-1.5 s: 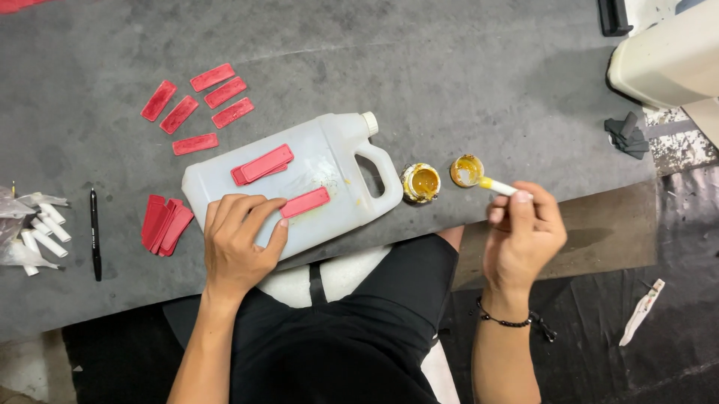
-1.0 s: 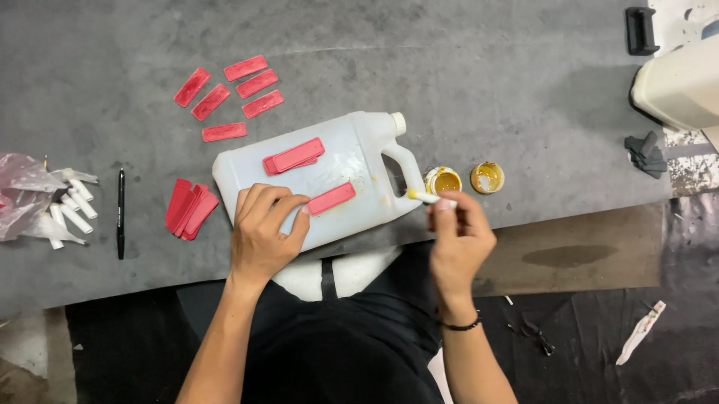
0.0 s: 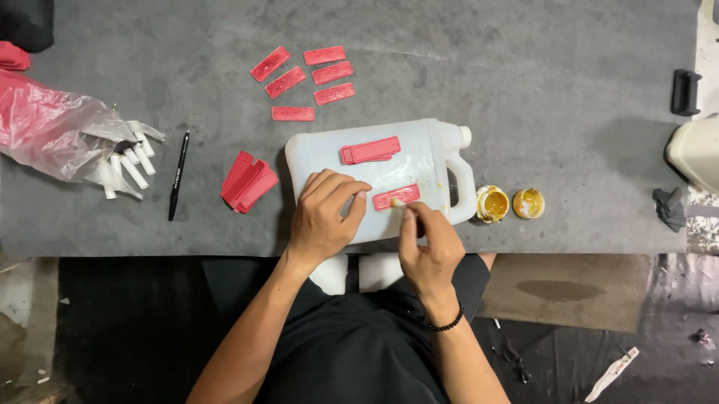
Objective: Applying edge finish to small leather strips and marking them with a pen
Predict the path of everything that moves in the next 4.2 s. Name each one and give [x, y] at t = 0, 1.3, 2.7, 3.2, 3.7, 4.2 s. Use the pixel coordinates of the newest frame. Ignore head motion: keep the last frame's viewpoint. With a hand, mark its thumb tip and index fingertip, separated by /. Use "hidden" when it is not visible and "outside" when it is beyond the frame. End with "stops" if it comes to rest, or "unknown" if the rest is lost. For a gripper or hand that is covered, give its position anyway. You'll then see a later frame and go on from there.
white applicator with yellow tip: [401, 205] [380, 206] [407, 195] [410, 197] [415, 191] [424, 191]
right hand: [409, 209]/[406, 205] [389, 206]/[384, 202] [413, 193]/[411, 192] [418, 197]/[414, 197] [422, 190]/[419, 188] [435, 192]/[431, 191]

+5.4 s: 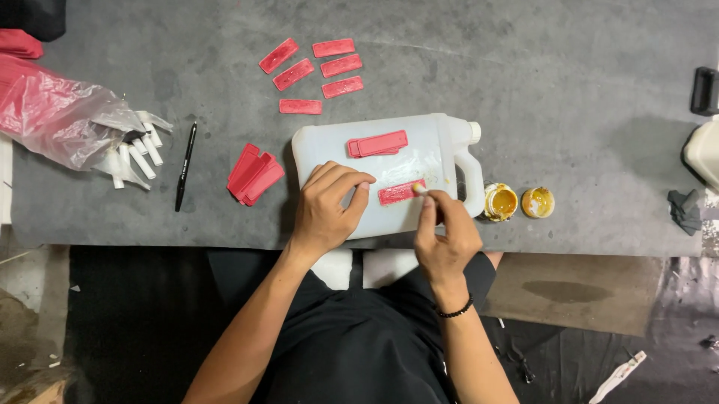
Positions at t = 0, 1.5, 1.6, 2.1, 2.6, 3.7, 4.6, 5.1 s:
white applicator with yellow tip: [422, 192] [429, 195] [409, 201] [464, 185] [463, 181] [458, 183] stops
red leather strip: [402, 192] [402, 192] [402, 192] [406, 196] [411, 202] [309, 21] [316, 26] [324, 26]
left hand: [365, 180]/[373, 183] [365, 181]/[373, 183] [368, 184]/[376, 184] [380, 194]/[381, 198] [388, 207]/[388, 206] [276, 20]/[292, 21] [283, 25]/[299, 15] [284, 19]/[298, 16]
right hand: [432, 194]/[427, 192] [439, 200]/[435, 196] [419, 206]/[413, 204] [480, 189]/[476, 184] [480, 186]/[478, 181] [475, 189]/[470, 185] stops

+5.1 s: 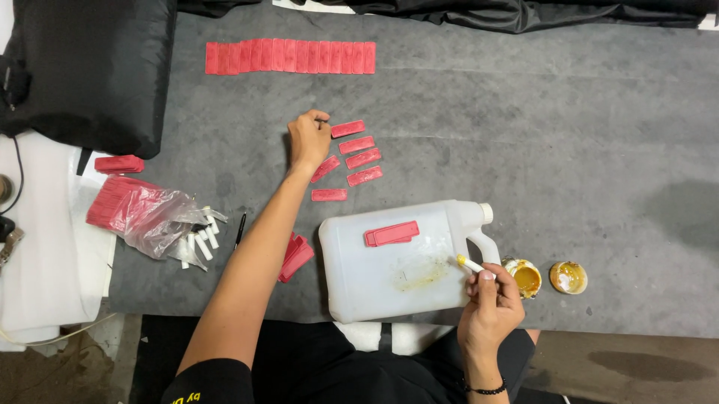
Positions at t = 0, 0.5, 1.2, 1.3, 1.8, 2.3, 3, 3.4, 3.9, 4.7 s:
white applicator with yellow tip: [473, 266] [476, 268] [525, 302] [541, 303] [552, 293] [540, 280] [536, 303] [691, 347] [429, 278] [419, 276]
red leather strip: [395, 232] [395, 232] [414, 267] stops
left hand: [319, 125]/[330, 121] [365, 187]/[368, 185] [403, 282]/[399, 263] [409, 288]/[402, 260] [405, 282]/[402, 267] [401, 278]/[400, 266] [402, 282]/[403, 274] [392, 277]/[399, 270] [389, 278]/[398, 274] [367, 266]/[381, 263]
right hand: [487, 273]/[484, 268] [491, 276]/[488, 270] [539, 313]/[542, 304] [554, 317]/[557, 308] [563, 297]/[566, 291] [552, 279]/[550, 278] [551, 303]/[548, 302] outside/[716, 362] [438, 279]/[438, 272] [429, 278]/[426, 275]

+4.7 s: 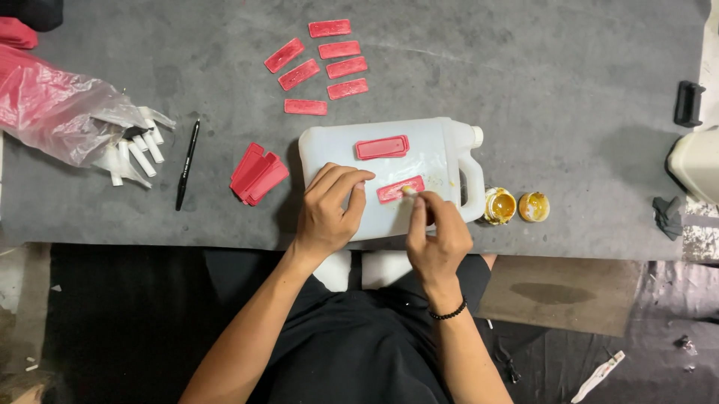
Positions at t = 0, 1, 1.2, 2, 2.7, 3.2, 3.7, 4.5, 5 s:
white applicator with yellow tip: [411, 193] [420, 190] [394, 194] [430, 181] [430, 182] [411, 200] [424, 195] [393, 196] [401, 193]
right hand: [422, 195]/[419, 192] [430, 195]/[426, 192] [400, 201]/[395, 197] [440, 180]/[437, 179] [442, 188]/[436, 185] [421, 203]/[414, 201] [433, 201]/[427, 199] [402, 202]/[395, 199] [413, 197]/[406, 195]

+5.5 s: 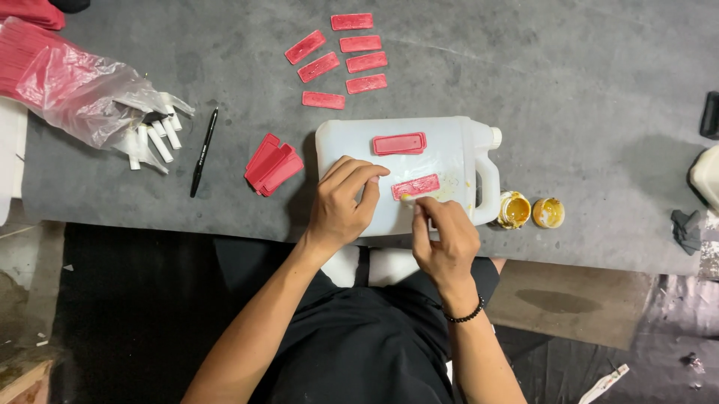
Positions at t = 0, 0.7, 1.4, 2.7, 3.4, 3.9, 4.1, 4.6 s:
white applicator with yellow tip: [410, 201] [422, 196] [428, 195] [436, 194] [484, 180] stops
red leather strip: [416, 186] [416, 186] [416, 186] [416, 186] [419, 196] [419, 195] [421, 194] [428, 53]
left hand: [372, 172]/[388, 173] [372, 172]/[388, 173] [371, 173]/[389, 172] [372, 174]/[387, 173] [395, 195]/[392, 199] [397, 214]/[396, 201] [402, 208]/[399, 196] [415, 59]/[413, 48]
right hand: [420, 205]/[417, 202] [432, 202]/[429, 199] [438, 202]/[436, 197] [447, 199]/[443, 195] [500, 188]/[499, 182] [497, 188]/[497, 182] [497, 189]/[497, 183] [495, 187]/[490, 181]

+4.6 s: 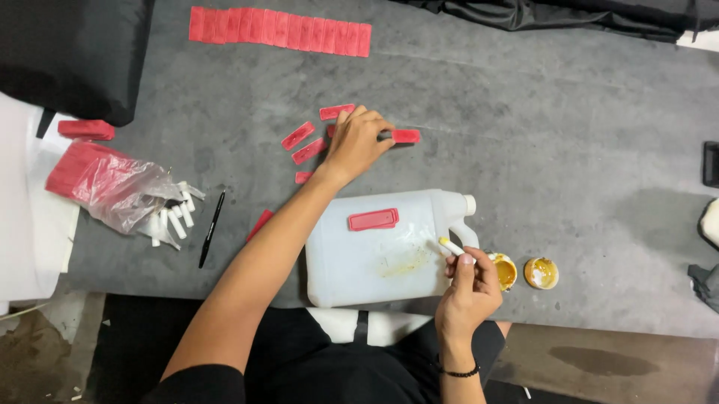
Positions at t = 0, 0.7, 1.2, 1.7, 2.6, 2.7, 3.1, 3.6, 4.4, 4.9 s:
white applicator with yellow tip: [454, 248] [462, 238] [466, 249] [372, 263] [141, 322] [147, 297] [249, 143] [247, 131] stops
red leather strip: [404, 136] [406, 136] [404, 135] [404, 135] [404, 135] [404, 135] [404, 135] [402, 120] [395, 85] [394, 51]
black pen: [211, 229] [211, 229] [211, 229] [211, 229] [216, 239] [244, 255] [464, 145] [439, 101] [420, 83] [431, 58]
left hand: [393, 142]/[391, 133] [391, 139]/[385, 143] [384, 133]/[378, 138] [322, 266]/[329, 262] [146, 320]/[165, 312] [153, 295]/[171, 289] [253, 150]/[258, 157] [250, 136]/[248, 150] stops
right hand: [468, 257]/[466, 250] [477, 248]/[475, 241] [481, 259]/[480, 251] [376, 279]/[382, 277] [208, 256]/[221, 262] [241, 268]/[243, 271] [459, 140]/[456, 141] [430, 99]/[430, 104] [412, 85]/[413, 89] [425, 55]/[424, 61]

